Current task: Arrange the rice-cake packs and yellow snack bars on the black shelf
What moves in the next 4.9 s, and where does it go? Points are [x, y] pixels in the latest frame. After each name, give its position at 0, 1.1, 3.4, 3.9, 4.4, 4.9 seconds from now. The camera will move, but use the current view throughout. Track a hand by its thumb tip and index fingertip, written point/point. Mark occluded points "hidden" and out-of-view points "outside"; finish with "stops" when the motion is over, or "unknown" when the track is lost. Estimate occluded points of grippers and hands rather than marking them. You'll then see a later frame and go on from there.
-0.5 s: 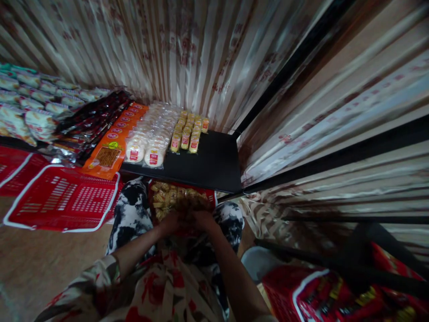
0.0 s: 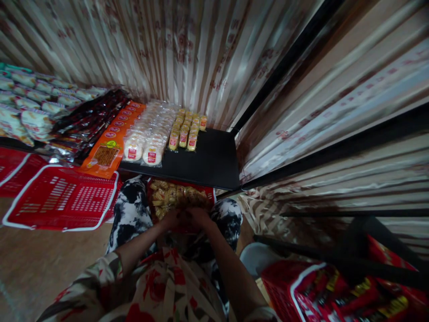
yellow snack bar with red label: hidden [201, 179] [204, 132] [203, 129] stops
right hand: [190, 219]/[186, 215] [200, 186]/[202, 176] [205, 131]/[207, 131] [210, 154]/[207, 150] [204, 198]/[196, 196] [192, 212]/[189, 211]

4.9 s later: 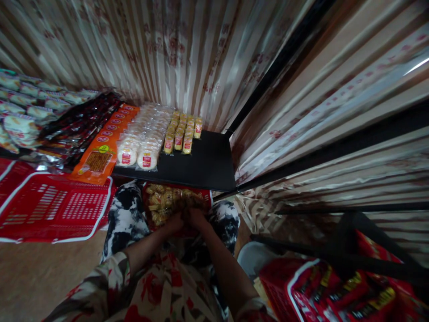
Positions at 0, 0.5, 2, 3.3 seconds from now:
yellow snack bar with red label: hidden [190, 209] [206, 157] [200, 133]
left hand: [187, 221]/[189, 218] [183, 216]/[187, 207] [199, 166]/[201, 160] [205, 145]/[203, 140]
right hand: [189, 215]/[186, 214] [195, 207]/[191, 208] [207, 162]/[206, 159] [202, 142]/[199, 135]

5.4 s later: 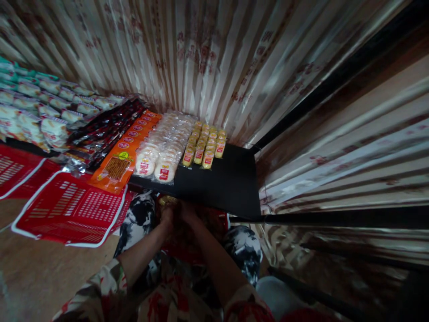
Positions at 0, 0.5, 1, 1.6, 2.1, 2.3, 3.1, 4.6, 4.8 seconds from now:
yellow snack bar with red label: [168, 201] [185, 214] [201, 225] [214, 205] [226, 185] [229, 175] [219, 155] stops
right hand: [178, 206]/[174, 201] [191, 217]/[187, 211] [208, 223]/[204, 222] [228, 219]/[222, 208] [230, 191]/[229, 183] [231, 177]/[230, 173] [223, 159]/[223, 153] [178, 211]/[172, 207] [170, 205]/[164, 199]

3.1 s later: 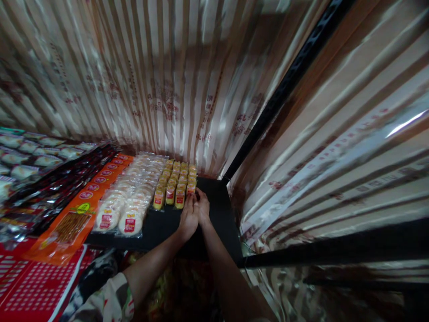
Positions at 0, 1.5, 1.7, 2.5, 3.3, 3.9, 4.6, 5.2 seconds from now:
yellow snack bar with red label: hidden hidden hidden hidden [167, 294] [181, 295] [210, 214] [209, 179]
right hand: [194, 195]/[194, 188] [145, 272]/[138, 267] [138, 263]/[131, 256] [148, 256]/[142, 251] [180, 293]/[180, 278] [192, 297]/[193, 270] [210, 220]/[210, 215] [210, 187]/[209, 185]

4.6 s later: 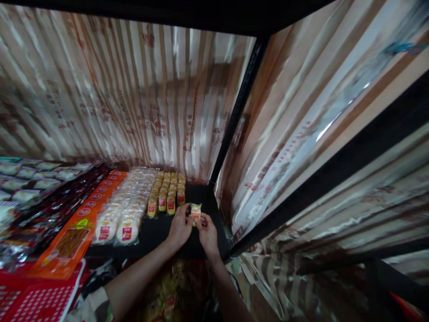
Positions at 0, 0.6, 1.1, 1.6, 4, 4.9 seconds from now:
yellow snack bar with red label: [195, 213] [195, 186] [190, 183] stops
left hand: [190, 215]/[191, 205] [198, 191]/[198, 187] [205, 184]/[204, 181] [203, 187]/[202, 182] [162, 276]/[166, 272] [161, 282]/[157, 258]
right hand: [197, 219]/[198, 215] [198, 192]/[197, 190] [194, 187]/[192, 184] [194, 189]/[191, 186] [166, 278]/[166, 276] [166, 292]/[167, 283]

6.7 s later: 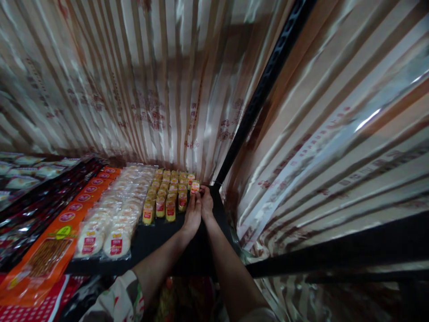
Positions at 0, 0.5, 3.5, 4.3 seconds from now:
yellow snack bar with red label: [195, 188] [192, 187] [188, 195] [188, 195]
left hand: [198, 201]/[196, 194] [195, 197]/[193, 191] [160, 291]/[170, 297] [161, 293]/[162, 289]
right hand: [198, 192]/[200, 187] [195, 192]/[196, 188] [177, 310]/[172, 290] [181, 313]/[181, 290]

